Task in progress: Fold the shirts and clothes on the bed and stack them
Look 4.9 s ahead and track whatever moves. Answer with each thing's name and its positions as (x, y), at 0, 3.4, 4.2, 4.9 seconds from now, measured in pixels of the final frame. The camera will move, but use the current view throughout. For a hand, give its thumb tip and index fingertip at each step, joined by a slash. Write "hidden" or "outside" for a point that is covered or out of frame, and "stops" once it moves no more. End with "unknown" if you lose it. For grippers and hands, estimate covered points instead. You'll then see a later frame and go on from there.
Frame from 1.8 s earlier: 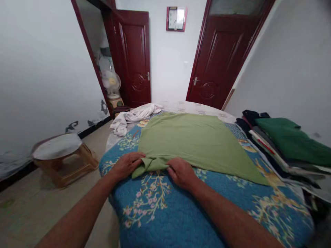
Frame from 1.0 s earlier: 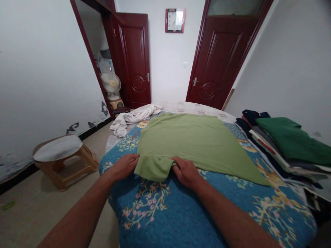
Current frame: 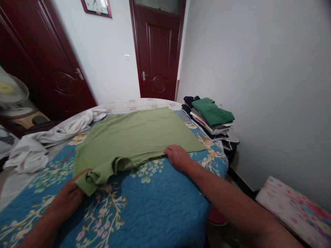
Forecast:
light green T-shirt: (140, 138) (148, 142) (150, 140) (149, 144)
right hand: (168, 156)/(165, 155) (195, 138)/(196, 140) (114, 142)/(111, 139) (124, 132)/(125, 128)

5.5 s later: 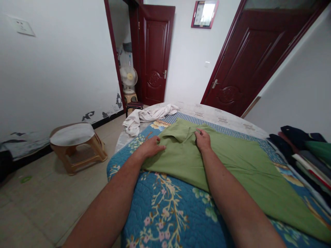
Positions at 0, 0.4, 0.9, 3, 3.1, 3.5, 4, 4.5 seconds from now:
light green T-shirt: (220, 160) (221, 159) (224, 159) (207, 154) (210, 154) (213, 158) stops
left hand: (164, 148)/(161, 142) (160, 145)/(163, 139) (157, 144)/(158, 140) unknown
right hand: (195, 131)/(196, 129) (197, 131)/(197, 129) (196, 133)/(198, 128) (251, 173)/(258, 168) (258, 174)/(266, 169) (277, 180)/(284, 183) (281, 184)/(287, 184) (210, 174)/(213, 161)

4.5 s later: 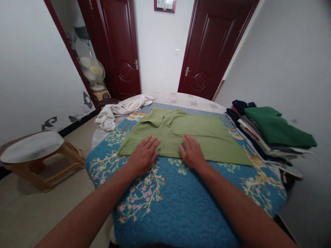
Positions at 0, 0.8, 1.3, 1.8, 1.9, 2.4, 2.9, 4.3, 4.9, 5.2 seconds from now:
light green T-shirt: (181, 134) (181, 135) (182, 136) (180, 135) (190, 133) (182, 131) (185, 131) (186, 133) (181, 133) (182, 134)
left hand: (157, 153)/(159, 142) (147, 160)/(144, 147) (138, 132)/(137, 128) (138, 132)/(138, 126) (137, 133)/(138, 126) (136, 133)/(138, 126) (134, 134)/(139, 133) (153, 138)/(153, 131) (145, 130)/(144, 124) (141, 117)/(138, 113)
right hand: (180, 146)/(182, 137) (221, 149)/(229, 146) (236, 150)/(240, 147) (183, 135)/(180, 130) (170, 132)/(168, 126) (160, 120)/(159, 120) (166, 145)/(164, 146) (165, 140)/(166, 131) (179, 133)/(184, 129) (187, 131)/(190, 128)

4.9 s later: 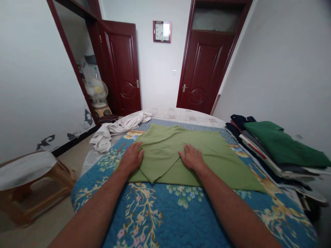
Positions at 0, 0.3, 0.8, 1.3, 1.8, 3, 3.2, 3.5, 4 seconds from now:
left hand: (142, 151)/(142, 143) (138, 136)/(136, 132) (148, 128)/(146, 130) (150, 127)/(147, 126) (146, 127)/(146, 127) (177, 148)/(172, 140) (175, 146)/(170, 139) (164, 139)/(158, 134) (150, 135)/(143, 132)
right hand: (179, 152)/(184, 146) (187, 150)/(190, 145) (186, 150)/(188, 144) (184, 149)/(187, 143) (184, 148)/(187, 142) (203, 140)/(207, 137) (207, 137)/(211, 135) (210, 135)/(214, 134) (211, 135)/(213, 135)

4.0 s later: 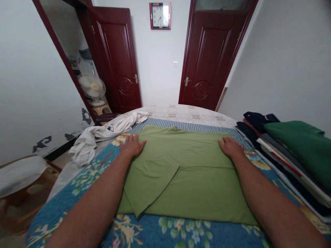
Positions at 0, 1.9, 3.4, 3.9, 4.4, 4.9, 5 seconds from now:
light green T-shirt: (184, 167) (182, 169) (186, 169) (189, 178) (190, 178) (182, 172) (183, 177)
left hand: (145, 139)/(138, 135) (151, 121)/(148, 124) (152, 122)/(148, 124) (135, 150)/(141, 147) (144, 155)/(141, 145) unknown
right hand: (221, 139)/(223, 138) (224, 137)/(223, 130) (241, 136)/(240, 136) unknown

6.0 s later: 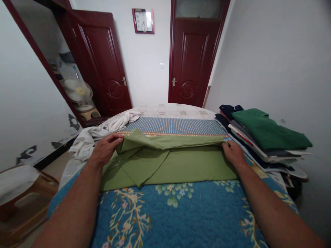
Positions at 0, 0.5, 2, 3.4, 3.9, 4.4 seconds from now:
left hand: (124, 140)/(124, 139) (127, 162)/(129, 159) (131, 146)/(128, 147) (128, 152)/(129, 143) (126, 152)/(129, 146) unknown
right hand: (224, 144)/(223, 146) (228, 149)/(225, 147) (230, 144)/(227, 145) (214, 147)/(210, 142) (150, 188)/(145, 188) (156, 191)/(149, 190)

